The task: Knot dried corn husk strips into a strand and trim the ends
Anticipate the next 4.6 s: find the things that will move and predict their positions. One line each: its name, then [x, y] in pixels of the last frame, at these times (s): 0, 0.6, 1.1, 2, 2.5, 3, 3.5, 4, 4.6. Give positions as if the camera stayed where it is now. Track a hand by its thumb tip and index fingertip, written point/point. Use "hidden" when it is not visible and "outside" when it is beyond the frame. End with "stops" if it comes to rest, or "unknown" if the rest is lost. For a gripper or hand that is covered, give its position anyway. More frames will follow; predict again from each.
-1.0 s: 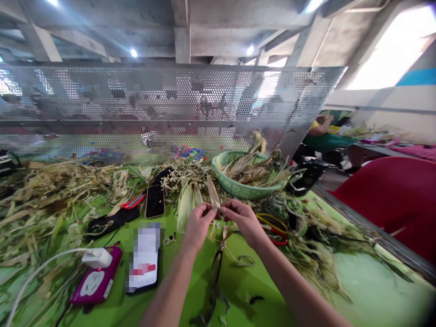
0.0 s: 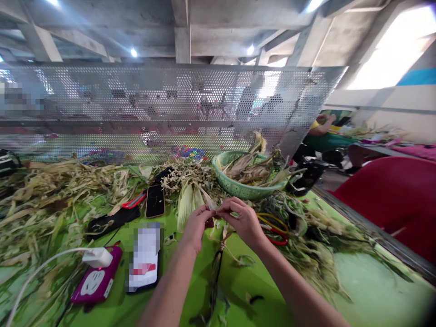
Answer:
pale dried corn husk strip: [209, 203] [214, 200] [210, 203] [215, 201] [212, 204] [216, 200] [212, 202] [219, 207] [223, 203]
right hand: [219, 212]/[218, 213] [222, 208]/[224, 208] [223, 206]/[222, 207] [222, 208]/[223, 206] [221, 209]/[220, 206] [221, 209]/[223, 210] [220, 212]/[219, 211] [222, 210]/[224, 205] [221, 207]/[225, 212]

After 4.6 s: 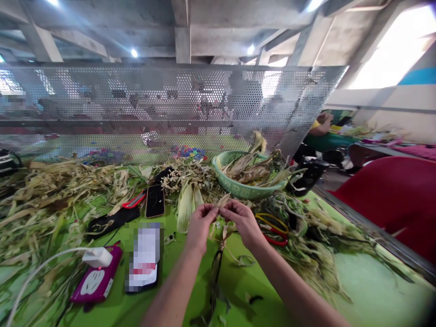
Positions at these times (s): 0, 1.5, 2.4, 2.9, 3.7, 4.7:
pale dried corn husk strip: [222, 203] [219, 206] [220, 205] [213, 203] [215, 202] [218, 206]
red and yellow handled scissors: [272, 230] [272, 230] [272, 230] [272, 230] [261, 221] [249, 238]
left hand: [220, 208]/[217, 208] [219, 208]/[219, 209] [219, 207]/[217, 208] [211, 204]/[210, 206] [212, 205]/[212, 207] [216, 207]/[215, 209]
right hand: [221, 207]/[225, 212] [222, 207]/[222, 208] [221, 208]/[225, 210] [253, 201]/[252, 202] [261, 220]/[255, 204] [236, 236]/[229, 223]

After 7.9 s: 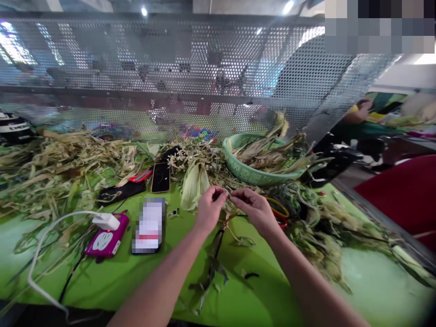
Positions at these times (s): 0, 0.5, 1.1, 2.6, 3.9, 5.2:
knotted dark green husk strand: [217, 241] [219, 244] [219, 245] [227, 225] stops
left hand: [228, 192]/[228, 194] [228, 219]/[228, 218] [226, 228]/[227, 223] [238, 207]/[231, 197] [241, 202]/[236, 203] [236, 200]/[233, 202]
right hand: [231, 198]/[230, 197] [248, 192]/[249, 195] [250, 192]/[251, 194] [237, 208]/[235, 209] [241, 201]/[242, 206] [239, 203]/[241, 207]

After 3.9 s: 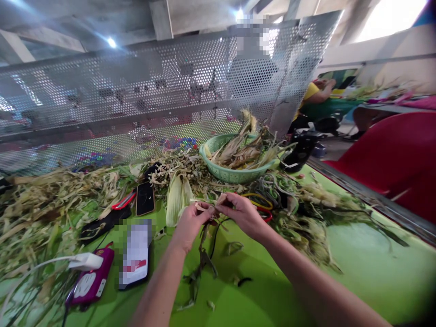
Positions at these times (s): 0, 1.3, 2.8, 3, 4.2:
knotted dark green husk strand: [205, 234] [207, 235] [205, 236] [191, 236] [191, 235]
left hand: [215, 208]/[214, 209] [213, 206]/[212, 208] [210, 204]/[208, 207] [196, 199]/[193, 200] [208, 208]/[207, 209]

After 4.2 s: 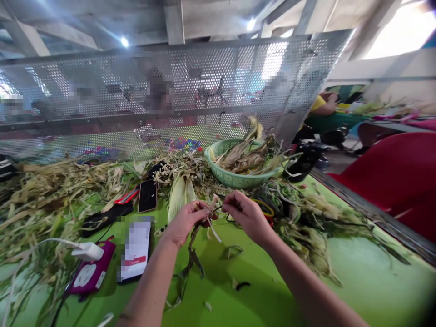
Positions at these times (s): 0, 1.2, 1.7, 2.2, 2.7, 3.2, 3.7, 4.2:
knotted dark green husk strand: [195, 234] [204, 229] [206, 224] [210, 228] [203, 226] [199, 235] [197, 233] [194, 230]
left hand: [212, 209]/[210, 211] [217, 217]/[217, 215] [212, 210]/[212, 209] [215, 225]/[217, 225] [210, 207]/[209, 205] [214, 209]/[212, 209] [213, 218]/[214, 218] [209, 205]/[207, 201]
right hand: [224, 205]/[227, 206] [222, 212]/[222, 214] [215, 219]/[216, 224] [221, 215]/[226, 217] [215, 216]/[221, 225] [211, 217]/[216, 227] [215, 217]/[216, 223] [216, 216]/[220, 222]

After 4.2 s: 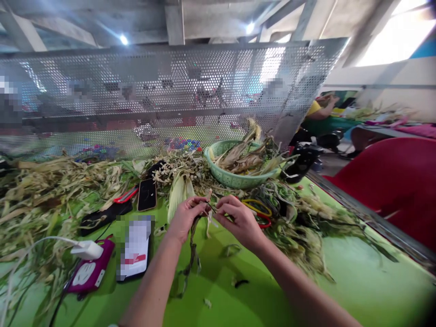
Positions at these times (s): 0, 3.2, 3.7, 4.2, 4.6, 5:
red and yellow handled scissors: [257, 212] [257, 212] [265, 209] [280, 205] [288, 205] [277, 225]

